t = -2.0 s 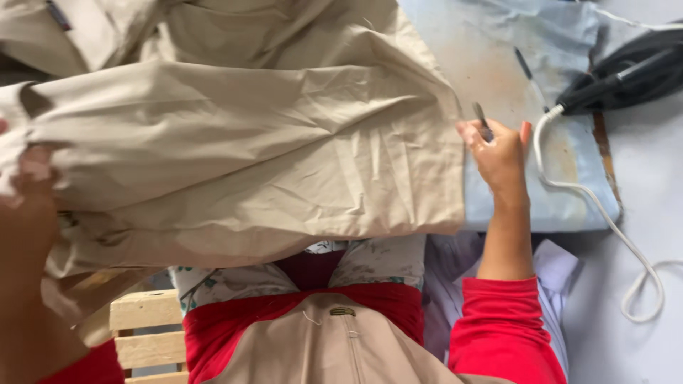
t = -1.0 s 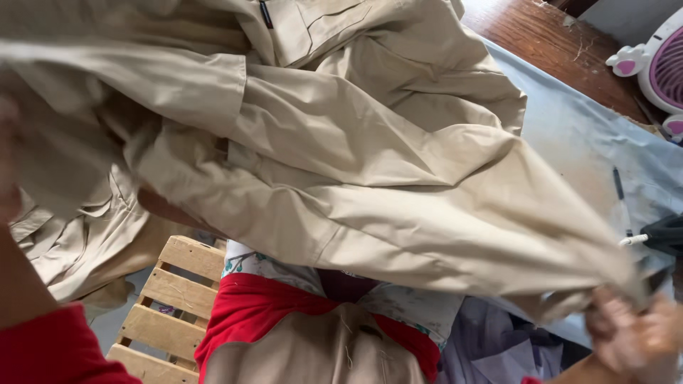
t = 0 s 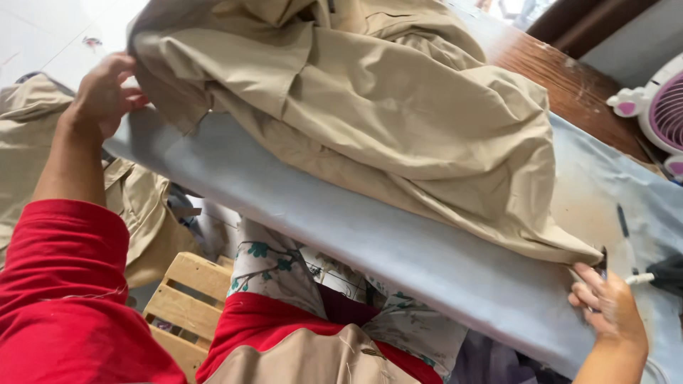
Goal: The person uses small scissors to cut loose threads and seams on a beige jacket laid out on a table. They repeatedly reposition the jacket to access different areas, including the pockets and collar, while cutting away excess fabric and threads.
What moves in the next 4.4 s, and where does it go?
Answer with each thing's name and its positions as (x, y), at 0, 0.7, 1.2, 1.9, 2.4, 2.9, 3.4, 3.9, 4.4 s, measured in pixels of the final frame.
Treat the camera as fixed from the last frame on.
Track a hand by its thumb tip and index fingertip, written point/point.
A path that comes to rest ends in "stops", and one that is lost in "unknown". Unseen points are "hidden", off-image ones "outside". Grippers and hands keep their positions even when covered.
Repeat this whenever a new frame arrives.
beige jacket: (357, 112) (350, 122) (342, 132) (369, 141) (356, 135) (354, 137) (344, 132) (364, 158) (381, 171)
small black thread scissors: (603, 267) (634, 260) (594, 277) (593, 270) (587, 215) (590, 266) (545, 169) (587, 300) (565, 259)
left hand: (148, 73)/(145, 65) (127, 17)/(122, 16) (129, 22)/(133, 16) (283, 148)/(286, 144) (251, 66)/(249, 72) unknown
right hand: (581, 265)/(585, 265) (616, 252)/(625, 255) (583, 279)/(566, 276) (569, 270)/(560, 273) (563, 219)/(566, 223) (567, 268)/(565, 260) (542, 178)/(542, 177) (572, 300)/(548, 289) (548, 260)/(546, 257)

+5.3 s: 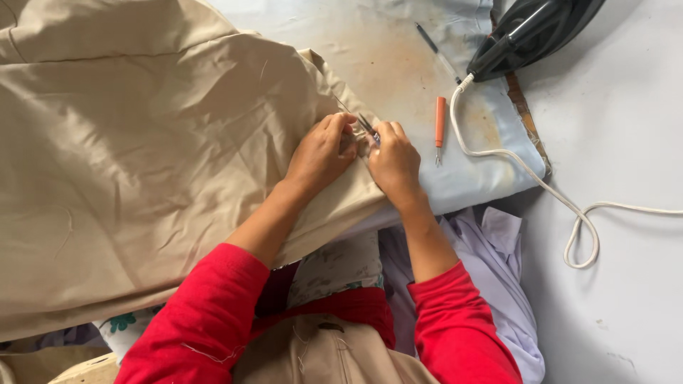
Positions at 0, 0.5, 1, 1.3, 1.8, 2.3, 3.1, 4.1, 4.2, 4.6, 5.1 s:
small black thread scissors: (369, 129) (394, 123) (388, 134) (375, 138) (381, 154) (421, 163) (390, 121) (381, 145) (379, 144) (388, 144) (400, 131)
left hand: (353, 152)/(352, 123) (367, 148)/(368, 128) (357, 120)/(353, 120) (356, 116)/(352, 121) (355, 119)/(350, 120) (353, 118)/(349, 118) (366, 141)/(367, 131) (366, 127)/(363, 128) (367, 128)/(363, 129) (353, 104)/(354, 113) (359, 142)/(360, 126)
right hand: (369, 140)/(375, 136) (383, 132)/(380, 134) (386, 137)/(384, 119) (379, 144)/(375, 129) (378, 162)/(380, 150) (396, 168)/(405, 187) (381, 129)/(379, 132) (384, 152)/(381, 136) (383, 150)/(380, 137) (388, 151)/(386, 135) (401, 137)/(398, 122)

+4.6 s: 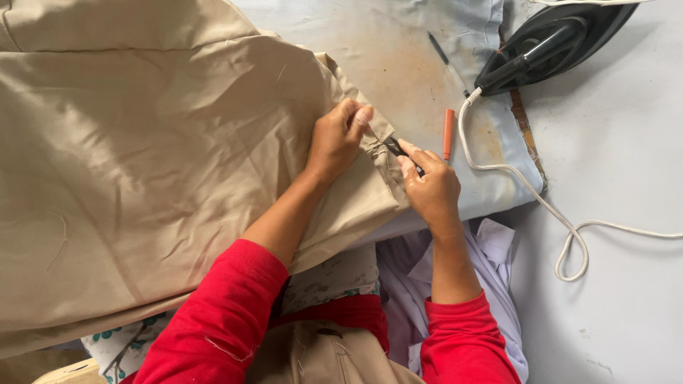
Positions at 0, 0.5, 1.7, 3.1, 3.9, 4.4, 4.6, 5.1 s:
beige jacket: (160, 160) (162, 151) (164, 155) (93, 154) (93, 154) (93, 154) (93, 154) (80, 146)
small black thread scissors: (400, 153) (413, 140) (390, 156) (388, 158) (237, 168) (249, 166) (246, 169) (257, 160)
left hand: (370, 111)/(368, 119) (373, 149)/(375, 133) (371, 135)/(364, 137) (316, 342)/(323, 329) (89, 230)/(45, 203) (27, 275)/(31, 271) outside outside
right hand: (400, 159)/(399, 143) (414, 146)/(412, 131) (391, 158)/(385, 146) (377, 168)/(384, 180) (217, 180)/(220, 182) (226, 176)/(226, 177) (223, 178)/(223, 176) (239, 167)/(231, 170)

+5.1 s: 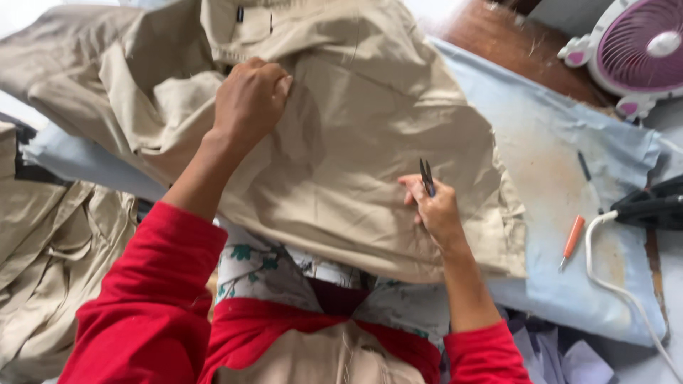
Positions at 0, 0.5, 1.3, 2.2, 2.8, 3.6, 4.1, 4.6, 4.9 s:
beige jacket: (283, 128) (274, 126) (267, 137) (289, 144) (314, 152) (315, 149) (315, 158) (314, 156) (307, 157)
small black thread scissors: (427, 178) (483, 78) (457, 57) (551, 99) (525, 202) (511, 138) (464, 152) (504, 129) (517, 133)
left hand: (284, 81)/(279, 88) (247, 74)/(244, 78) (259, 147)/(251, 147) (207, 124)/(208, 125) (289, 143)/(292, 118) (327, 112)/(326, 91) (368, 125)/(369, 88) (428, 112)/(423, 98) (392, 125)/(399, 88)
right hand: (414, 177)/(403, 178) (476, 82)/(476, 80) (448, 63)/(447, 68) (528, 100)/(536, 95) (512, 198)/(513, 203) (496, 148)/(501, 138) (478, 155)/(482, 131) (498, 129)/(501, 124) (509, 140)/(514, 134)

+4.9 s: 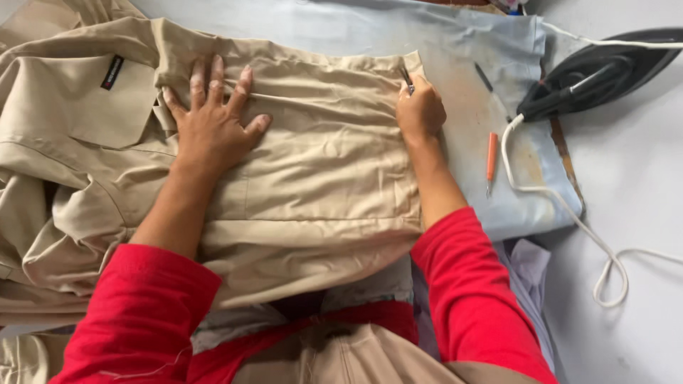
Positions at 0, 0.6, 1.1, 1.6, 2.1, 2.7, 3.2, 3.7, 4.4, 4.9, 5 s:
beige jacket: (208, 171) (205, 166) (220, 169) (183, 176) (141, 216) (173, 218) (155, 216) (159, 213) (145, 219) stops
small black thread scissors: (408, 81) (429, 79) (454, 80) (444, 65) (249, 210) (269, 289) (257, 223) (275, 207) (231, 233) stops
left hand: (266, 126)/(254, 79) (326, 127)/(304, 87) (342, 89)/(340, 89) (313, 350)/(307, 335) (157, 226)/(159, 220) (157, 234)/(163, 218) (198, 230)/(192, 226) (197, 233)/(193, 235) (188, 232)/(180, 234) (185, 232)/(181, 235) (176, 230)/(175, 232)
right hand: (403, 92)/(406, 82) (421, 76)/(411, 77) (440, 72)/(423, 77) (432, 69)/(416, 71) (230, 215)/(219, 214) (260, 296)/(249, 284) (238, 239)/(241, 248) (253, 215)/(249, 227) (227, 243)/(236, 243) stops

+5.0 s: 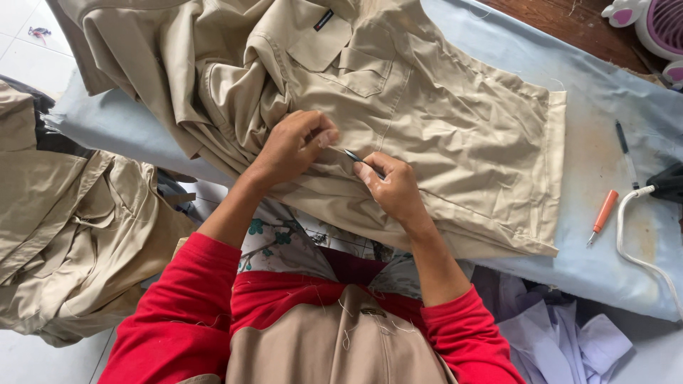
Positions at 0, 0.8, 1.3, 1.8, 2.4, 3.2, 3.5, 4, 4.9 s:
beige jacket: (326, 112) (361, 125) (399, 131) (408, 133) (413, 137) stops
small black thread scissors: (359, 160) (519, 191) (548, 252) (548, 251) (551, 251) (517, 240) (521, 238) (542, 255) (527, 242)
left hand: (337, 133)/(333, 136) (331, 188)/(346, 177) (482, 221)/(491, 214) (497, 230)/(503, 223) (509, 221)/(511, 216) (509, 223)/(507, 219) (507, 223)/(507, 221) (521, 233)/(522, 231) (520, 225)/(519, 222)
right hand: (356, 166)/(360, 173) (498, 182)/(483, 179) (529, 236)/(531, 229) (526, 239)/(533, 230) (538, 239)/(542, 231) (515, 251)/(524, 235) (520, 248)/(526, 234) (536, 256)/(550, 242) (525, 253)/(533, 238)

